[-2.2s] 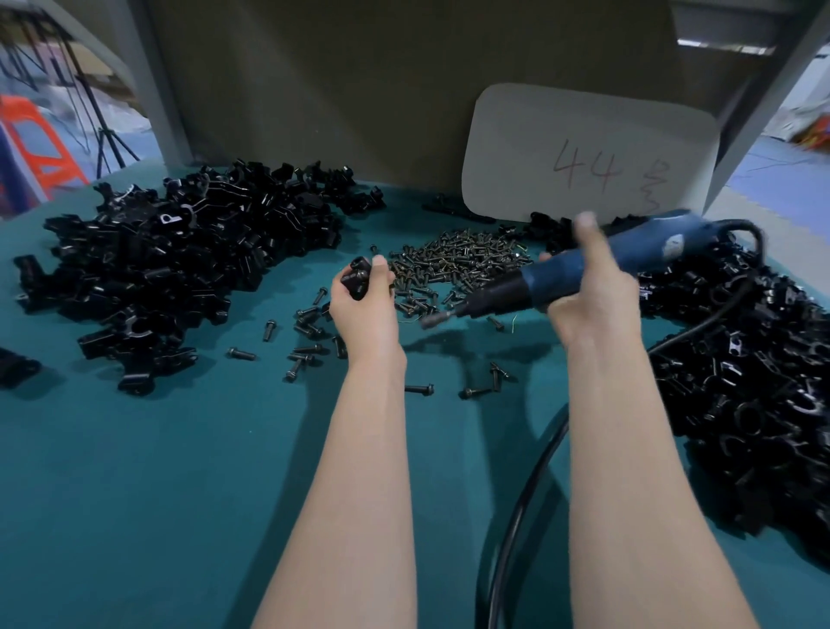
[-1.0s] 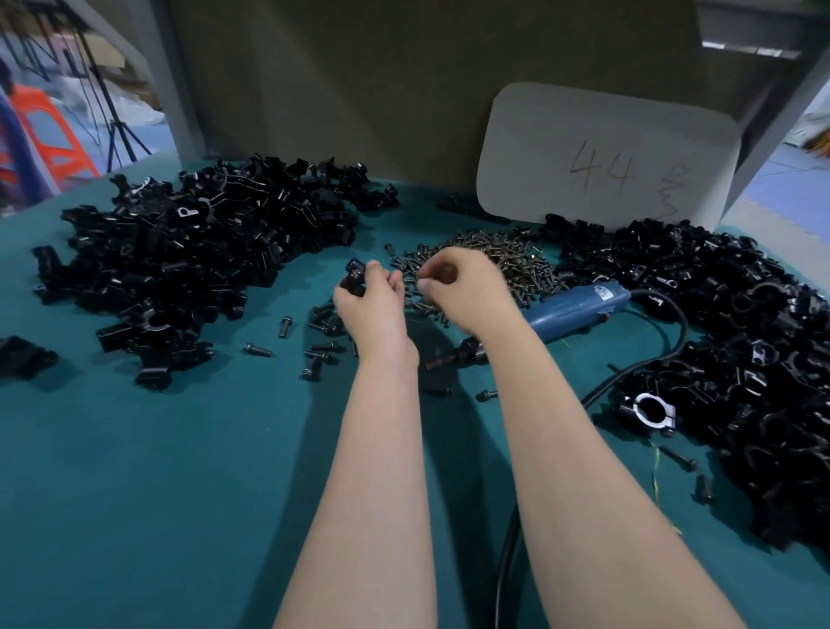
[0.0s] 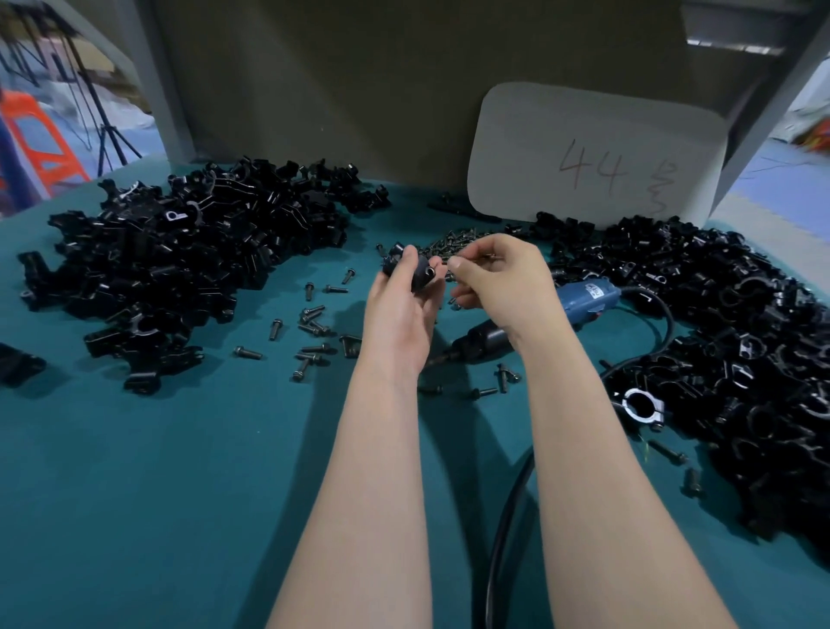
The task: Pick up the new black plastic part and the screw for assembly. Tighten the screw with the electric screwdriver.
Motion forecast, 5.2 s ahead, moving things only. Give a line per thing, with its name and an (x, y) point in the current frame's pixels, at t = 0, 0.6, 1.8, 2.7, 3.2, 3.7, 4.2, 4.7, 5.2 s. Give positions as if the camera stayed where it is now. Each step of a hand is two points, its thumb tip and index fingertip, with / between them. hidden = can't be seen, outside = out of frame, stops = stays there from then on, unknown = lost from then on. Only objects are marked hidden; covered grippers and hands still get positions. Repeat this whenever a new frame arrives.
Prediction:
blue electric screwdriver: (538, 318) (538, 318) (538, 318) (528, 316) (565, 260) (587, 263) (587, 260) (589, 258) (607, 237)
black plastic clamp: (406, 267) (404, 262) (408, 268) (404, 272) (387, 278) (388, 270) (392, 277) (395, 280) (401, 286)
left hand: (415, 249)/(421, 256) (423, 243)/(425, 250) (430, 246)/(416, 255) (405, 253)/(419, 255) (392, 260)/(389, 262) (410, 264)/(405, 265) (412, 271)/(410, 270) (418, 273)/(416, 279) (417, 276)/(416, 285)
right hand: (453, 258)/(459, 262) (448, 265)/(438, 262) (457, 268)/(451, 278) (509, 300)/(565, 290) (566, 246)/(579, 240) (628, 212)/(616, 242) (639, 216)/(620, 245) (643, 217)/(628, 246) (635, 209)/(628, 213)

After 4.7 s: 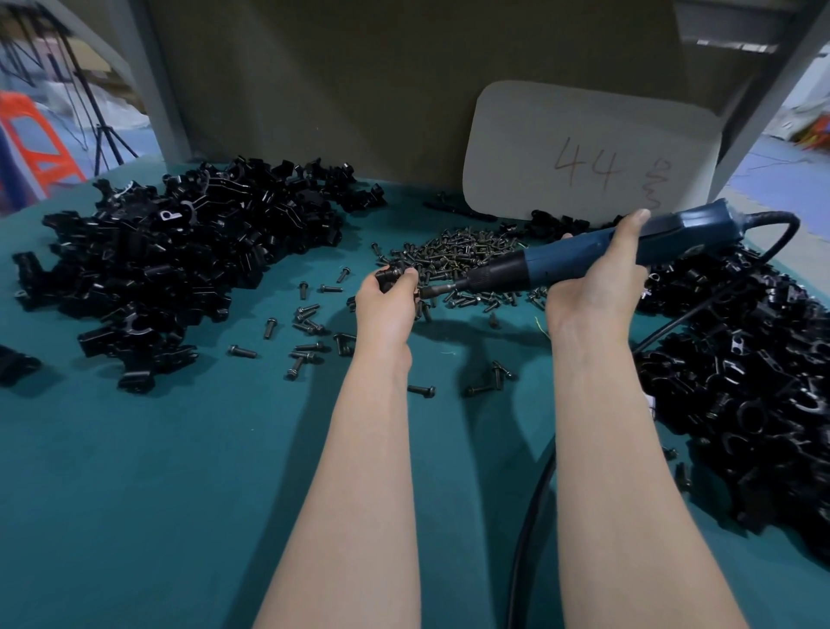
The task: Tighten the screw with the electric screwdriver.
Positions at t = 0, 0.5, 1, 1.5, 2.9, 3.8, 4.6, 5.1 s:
blue electric screwdriver: (581, 255) (597, 234) (604, 209) (604, 210) (589, 201) (584, 142) (644, 192) (567, 262)
black plastic clamp: (389, 279) (395, 285) (386, 287) (387, 288) (387, 290) (413, 312) (389, 292) (383, 276)
left hand: (412, 272)/(410, 277) (411, 275)/(410, 283) (401, 273)/(402, 286) (404, 274)/(403, 284) (399, 278)/(396, 287) (422, 292)/(427, 301) (407, 285)/(398, 310) (386, 249)/(398, 269)
right hand: (634, 215)/(621, 244) (625, 206)/(620, 210) (594, 184)/(616, 190) (594, 183)/(617, 190) (574, 175)/(593, 172) (536, 136)/(548, 108) (681, 128)/(639, 133) (615, 198)/(593, 221)

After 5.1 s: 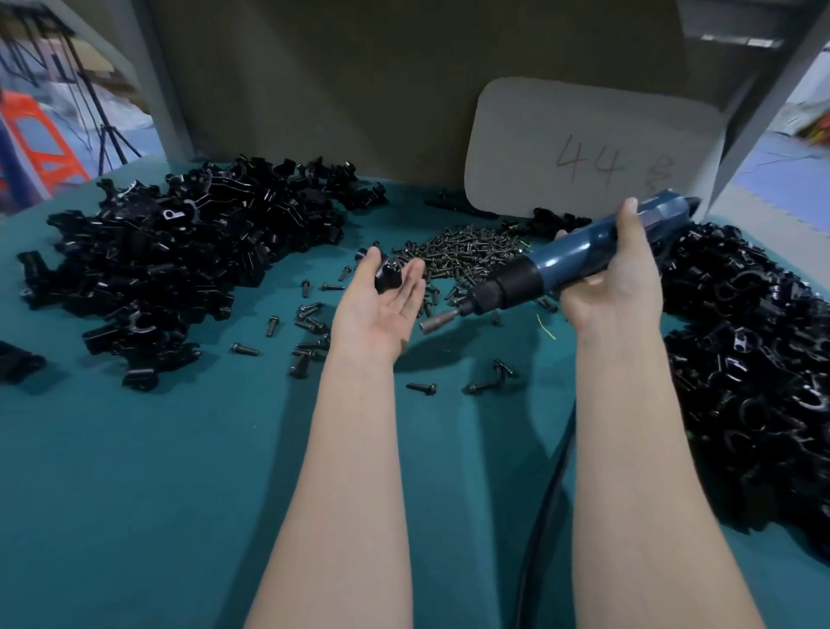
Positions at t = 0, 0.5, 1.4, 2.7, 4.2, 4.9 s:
blue electric screwdriver: (568, 259) (550, 266) (556, 263) (580, 234) (565, 235) (577, 217)
black plastic clamp: (384, 274) (391, 285) (387, 286) (371, 278) stops
left hand: (387, 247)/(400, 267) (391, 262)/(399, 279) (385, 262)/(394, 286) (391, 263)/(391, 275) (379, 267)/(381, 281) (385, 265)/(388, 274)
right hand: (617, 195)/(594, 218) (600, 205)/(573, 222) (606, 200)/(588, 216) (591, 193)/(602, 205) (611, 187)/(598, 200) (587, 180)/(591, 185)

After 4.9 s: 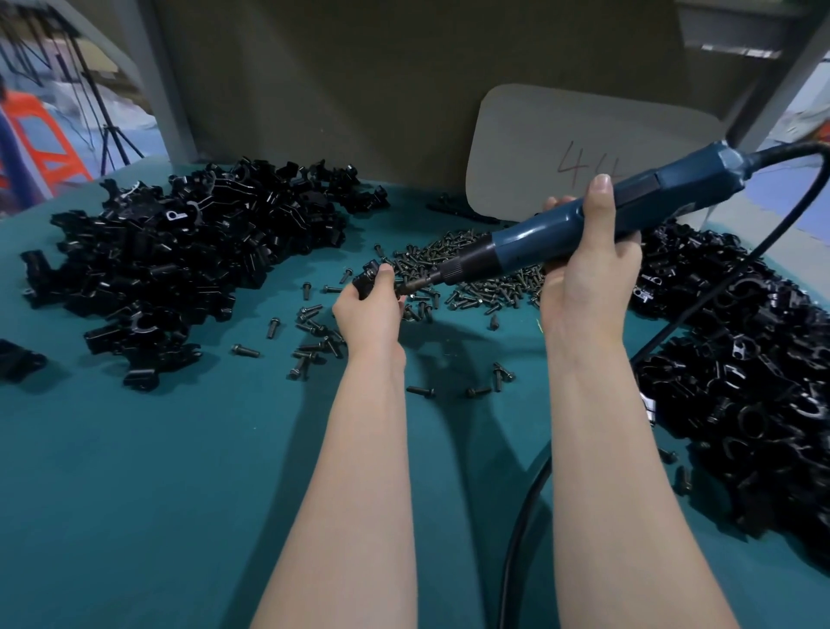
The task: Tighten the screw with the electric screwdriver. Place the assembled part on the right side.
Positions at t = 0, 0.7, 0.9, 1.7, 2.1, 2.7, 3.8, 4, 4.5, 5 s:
blue electric screwdriver: (577, 223) (596, 199) (597, 195) (597, 192) (593, 195) (585, 194) (595, 235) (607, 229) (582, 252) (558, 284)
black plastic clamp: (368, 283) (381, 283) (386, 286) (402, 303) (398, 300) (393, 298) (382, 268) (390, 270) (370, 265) (350, 264)
left hand: (386, 268)/(389, 278) (396, 270)/(399, 285) (402, 273)/(405, 287) (413, 288)/(410, 302) (408, 290)/(406, 301) (402, 286)/(399, 300) (413, 257)/(386, 241) (417, 257)/(378, 239) (390, 235)/(378, 229) (371, 244)/(359, 243)
right hand: (588, 187)/(592, 192) (618, 164)/(621, 155) (609, 162)/(610, 156) (603, 153)/(622, 137) (599, 159)/(625, 144) (599, 151)/(613, 136) (633, 185)/(633, 203) (641, 183)/(644, 193) (638, 205)/(617, 231) (566, 224)/(585, 263)

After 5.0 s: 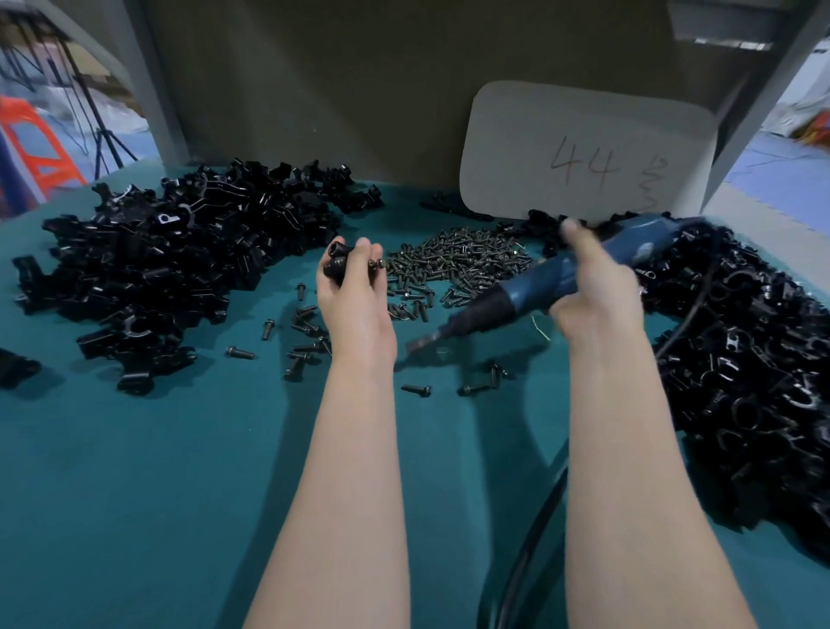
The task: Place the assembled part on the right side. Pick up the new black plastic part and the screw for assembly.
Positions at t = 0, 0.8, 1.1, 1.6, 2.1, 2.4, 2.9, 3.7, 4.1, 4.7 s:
blue electric screwdriver: (551, 280) (520, 300) stops
black plastic clamp: (344, 263) (389, 259) (333, 273) (372, 266) (402, 260) (400, 258) (394, 255) (384, 256) (383, 263) (387, 263)
left hand: (364, 244)/(352, 242) (413, 243)/(408, 241) (351, 254)/(353, 266) (368, 245)/(383, 252) (407, 240)/(420, 252) (422, 239)/(424, 250) (418, 239)/(415, 242) (411, 246)/(407, 247) (411, 258)/(407, 259) (412, 258)/(408, 259)
right hand: (559, 220)/(579, 259) (426, 243)/(427, 284) (423, 261)/(418, 256) (431, 305)/(426, 302) (436, 258)/(432, 251) (436, 267)/(433, 263) (439, 260)/(428, 253) (425, 251)/(415, 254) (424, 265)/(416, 271) (429, 272)/(416, 267)

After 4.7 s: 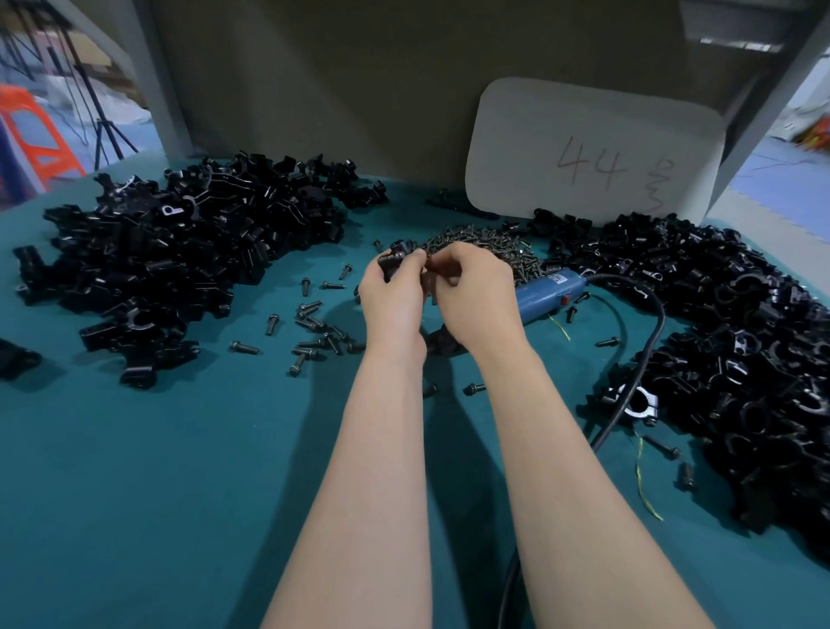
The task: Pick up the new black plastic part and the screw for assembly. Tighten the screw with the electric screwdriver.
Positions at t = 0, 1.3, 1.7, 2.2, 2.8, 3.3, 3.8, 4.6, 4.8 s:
blue electric screwdriver: (532, 301) (532, 301) (532, 301) (532, 301) (498, 313) (539, 278) (540, 294) (583, 275) (583, 280)
black plastic clamp: (394, 259) (403, 256) (411, 256) (407, 253) (394, 262) (390, 265) (374, 264) (383, 275) (388, 273)
small metal screw: (431, 390) (431, 390) (431, 390) (431, 390) (431, 390) (431, 390) (431, 390) (417, 292) (419, 291)
left hand: (420, 254)/(415, 256) (430, 247)/(426, 243) (439, 248)/(432, 238) (433, 244)/(427, 235) (415, 242)/(411, 249) (392, 246)/(402, 249) (371, 244)/(382, 255) (396, 259)/(393, 261) (408, 266)/(405, 271)
right hand: (436, 269)/(423, 264) (437, 253)/(437, 287) (438, 257)/(444, 294) (445, 265)/(444, 282) (502, 260)/(537, 272) (526, 265)/(544, 273) (524, 263)/(542, 269) (632, 221)/(617, 246) (612, 231)/(609, 254)

